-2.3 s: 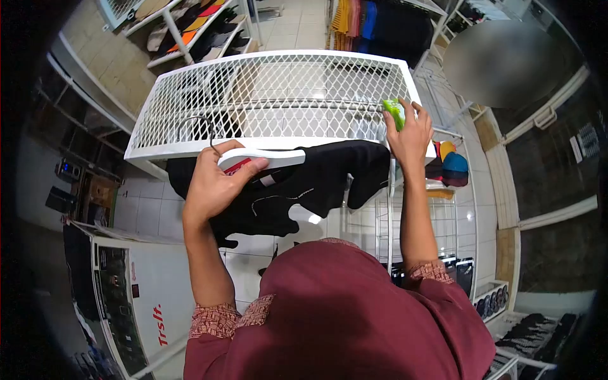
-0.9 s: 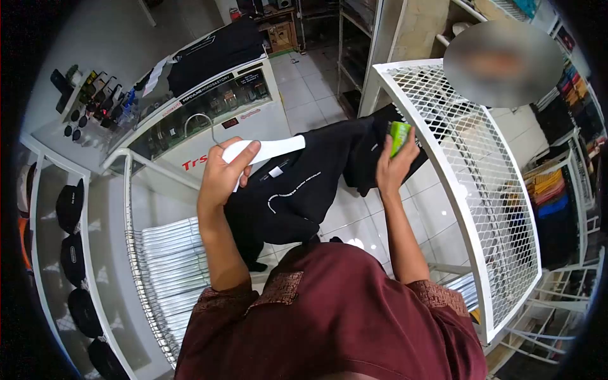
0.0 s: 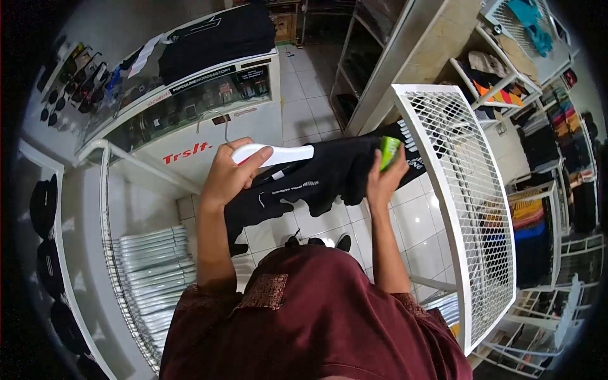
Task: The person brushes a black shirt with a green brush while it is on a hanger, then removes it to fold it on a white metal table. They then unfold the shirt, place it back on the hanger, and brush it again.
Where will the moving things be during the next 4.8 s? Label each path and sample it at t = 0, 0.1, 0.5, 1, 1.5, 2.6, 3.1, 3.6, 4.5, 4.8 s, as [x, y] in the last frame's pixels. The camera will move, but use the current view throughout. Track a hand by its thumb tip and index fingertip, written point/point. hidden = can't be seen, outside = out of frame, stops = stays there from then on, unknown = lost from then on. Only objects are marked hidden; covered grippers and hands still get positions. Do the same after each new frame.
green brush: [389, 152] [394, 156] [389, 152] [393, 157] [405, 159] [366, 165] [366, 169] [383, 165] [331, 170] [369, 127]
white hanger: [258, 155] [256, 155] [257, 153] [268, 155] [281, 157] [303, 174] [305, 178] [300, 181] [305, 124] [286, 126]
black T-shirt with curved white print: [304, 182] [302, 179] [299, 180] [306, 183] [312, 185] [299, 172] [300, 179] [307, 181] [310, 197] [299, 183]
left hand: [269, 151]/[261, 166] [267, 149]/[258, 163] [271, 151]/[261, 162] [285, 164]/[271, 164] [288, 169]/[288, 153] [281, 179]/[315, 166] [283, 180]/[321, 168] [280, 180]/[315, 170] [308, 134]/[306, 137] [284, 130]/[288, 138]
right hand: [379, 154]/[404, 145] [383, 158]/[410, 147] [381, 153]/[404, 146] [378, 156]/[406, 146] [398, 160]/[419, 150] [356, 178]/[373, 150] [357, 180]/[374, 154] [375, 173]/[393, 155] [313, 181]/[328, 160] [355, 130]/[382, 119]

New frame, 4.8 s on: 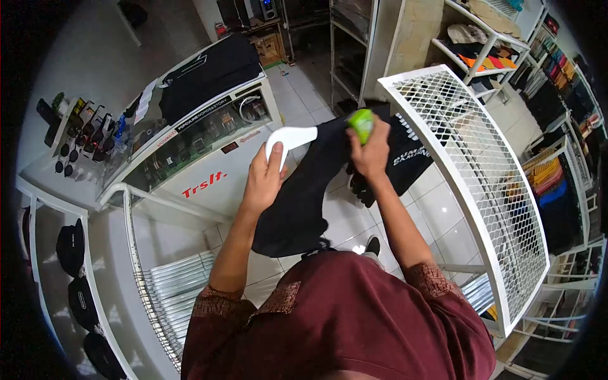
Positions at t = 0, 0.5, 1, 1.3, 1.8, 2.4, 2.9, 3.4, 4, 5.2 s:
green brush: [361, 124] [369, 139] [388, 138] [342, 149] [370, 136] [375, 136] [355, 148] [357, 163] [478, 217] [522, 307]
white hanger: [281, 141] [266, 154] [261, 152] [272, 153] [272, 156] [279, 180] [282, 188] [294, 203] [385, 250] [430, 259]
black T-shirt with curved white print: [304, 190] [303, 182] [301, 190] [304, 196] [305, 192] [307, 187] [276, 179] [280, 185] [386, 237] [431, 290]
left hand: [279, 144]/[286, 151] [258, 154]/[270, 170] [251, 155]/[264, 169] [261, 153]/[274, 168] [267, 161]/[270, 169] [274, 189]/[277, 167] [263, 190]/[276, 172] [273, 202]/[288, 187] [365, 243]/[393, 236] [434, 270]/[430, 257]
right hand: [349, 131]/[371, 114] [356, 144]/[384, 125] [379, 142]/[405, 127] [336, 161]/[357, 129] [361, 140]/[384, 123] [367, 144]/[388, 119] [348, 162]/[369, 124] [353, 182]/[365, 144] [470, 223]/[488, 208] [483, 297]/[495, 290]

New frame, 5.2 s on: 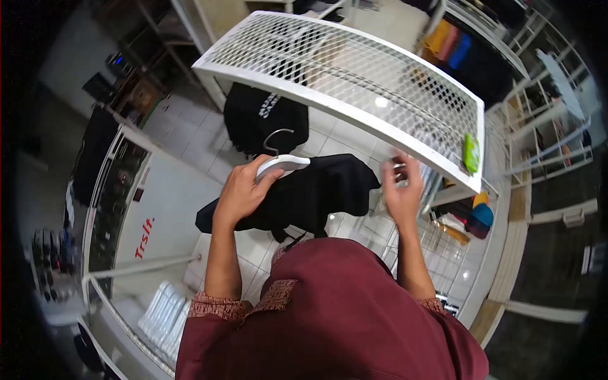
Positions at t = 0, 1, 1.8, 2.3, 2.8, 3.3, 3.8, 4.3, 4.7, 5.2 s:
white hanger: [277, 164] [279, 109] hidden hidden hidden hidden hidden hidden hidden hidden
black T-shirt with curved white print: [304, 193] [261, 121] [240, 108] [240, 108] [240, 108] [240, 108] [240, 108] [240, 108] [240, 108] hidden
left hand: [280, 171]/[274, 163] [258, 120]/[252, 113] [243, 121]/[244, 109] [243, 118]/[245, 107] [234, 119]/[236, 109] [229, 123]/[231, 112] [230, 119]/[232, 107] [228, 122]/[230, 111] [178, 133]/[176, 121] [87, 156]/[82, 152]
right hand: [386, 165]/[395, 150] [264, 146]/[271, 145] [247, 113]/[264, 107] [253, 113]/[264, 108] [246, 112]/[267, 103] [235, 107]/[266, 98] [234, 107]/[267, 99] [237, 124]/[255, 103] [199, 127]/[202, 107] [108, 120]/[104, 115]

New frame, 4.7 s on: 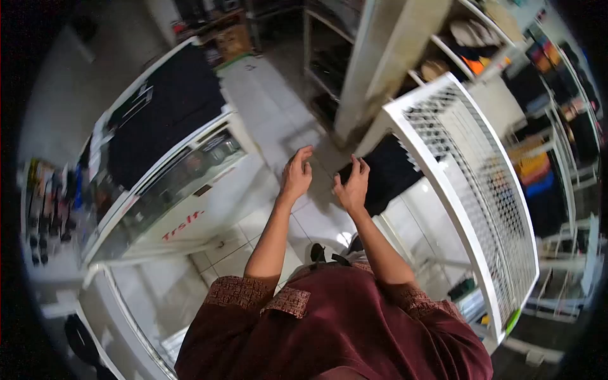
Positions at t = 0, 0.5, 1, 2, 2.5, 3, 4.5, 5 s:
black 'Distorted' T-shirt with hang tag: [161, 114] [161, 114] [156, 115] [182, 124] [209, 101] [336, 126] [471, 189] [482, 211]
left hand: [307, 165]/[310, 148] [154, 138]/[144, 124] [159, 142]/[141, 141] [149, 146]/[147, 149] [157, 124]/[152, 119] [291, 113]/[296, 95] [466, 165]/[466, 147] [479, 184]/[485, 170]
right hand: [338, 177]/[354, 155] [220, 100]/[215, 86] [177, 83]/[180, 61] [143, 93]/[153, 79] [208, 40]/[212, 47] [386, 109]/[393, 102] [499, 219]/[506, 223] [508, 245]/[506, 251]

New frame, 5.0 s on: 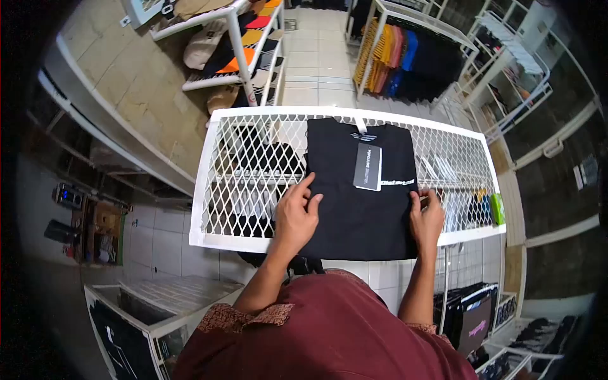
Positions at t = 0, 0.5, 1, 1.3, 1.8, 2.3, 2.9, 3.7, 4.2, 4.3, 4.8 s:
black 'Distorted' T-shirt with hang tag: [359, 190] [393, 197] [400, 190] [400, 146] [401, 168] [416, 147] [408, 147] [401, 209] [394, 208] [401, 208] [399, 197]
left hand: [318, 197]/[312, 176] [362, 203]/[349, 170] [380, 144]/[378, 145] [366, 91]/[362, 90] [366, 229]/[355, 182] [392, 133]/[375, 94] [359, 152]/[344, 153] [357, 258]/[348, 264] [429, 214]/[415, 212] [443, 188]/[430, 183] [427, 139]/[420, 135]
right hand: [414, 193]/[419, 196] [435, 193]/[438, 195] [435, 152]/[428, 153] [444, 104]/[436, 105] [425, 224]/[449, 192] [455, 138]/[456, 120] [445, 153]/[445, 155] [426, 255]/[424, 252] [424, 248]/[425, 248] [424, 248]/[426, 249] [426, 249]/[432, 251]

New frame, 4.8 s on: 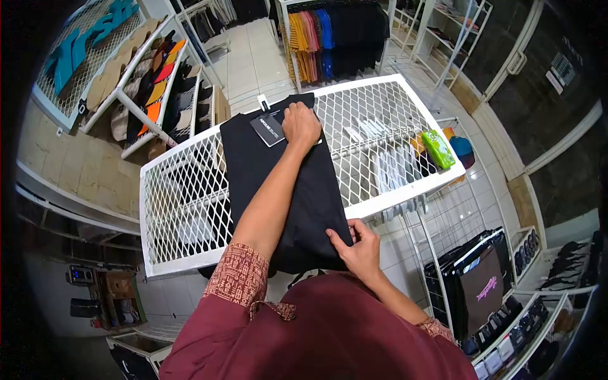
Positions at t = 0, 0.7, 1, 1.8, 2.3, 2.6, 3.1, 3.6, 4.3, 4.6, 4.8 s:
black 'Distorted' T-shirt with hang tag: [283, 185] [263, 176] [263, 179] [243, 160] [259, 178] [266, 179] [264, 204] [270, 209] [255, 200] [252, 194] [258, 191]
left hand: [311, 110]/[303, 110] [220, 118]/[236, 113] [220, 121]/[230, 117] [155, 124]/[154, 127] [196, 164]/[186, 163] [223, 257]/[221, 270] [224, 269]/[231, 266] [223, 271]/[227, 270] [223, 269]/[219, 269] [224, 268]/[218, 267] [228, 264]/[220, 261]
right hand: [329, 232]/[343, 232] [267, 105]/[265, 99] [254, 111]/[259, 112] [311, 46]/[320, 52] [310, 97]/[319, 89] [355, 216]/[357, 220] [336, 242]/[331, 248] [388, 219]/[392, 210] [185, 147]/[206, 132] [192, 138]/[206, 128] [191, 149]/[204, 136]

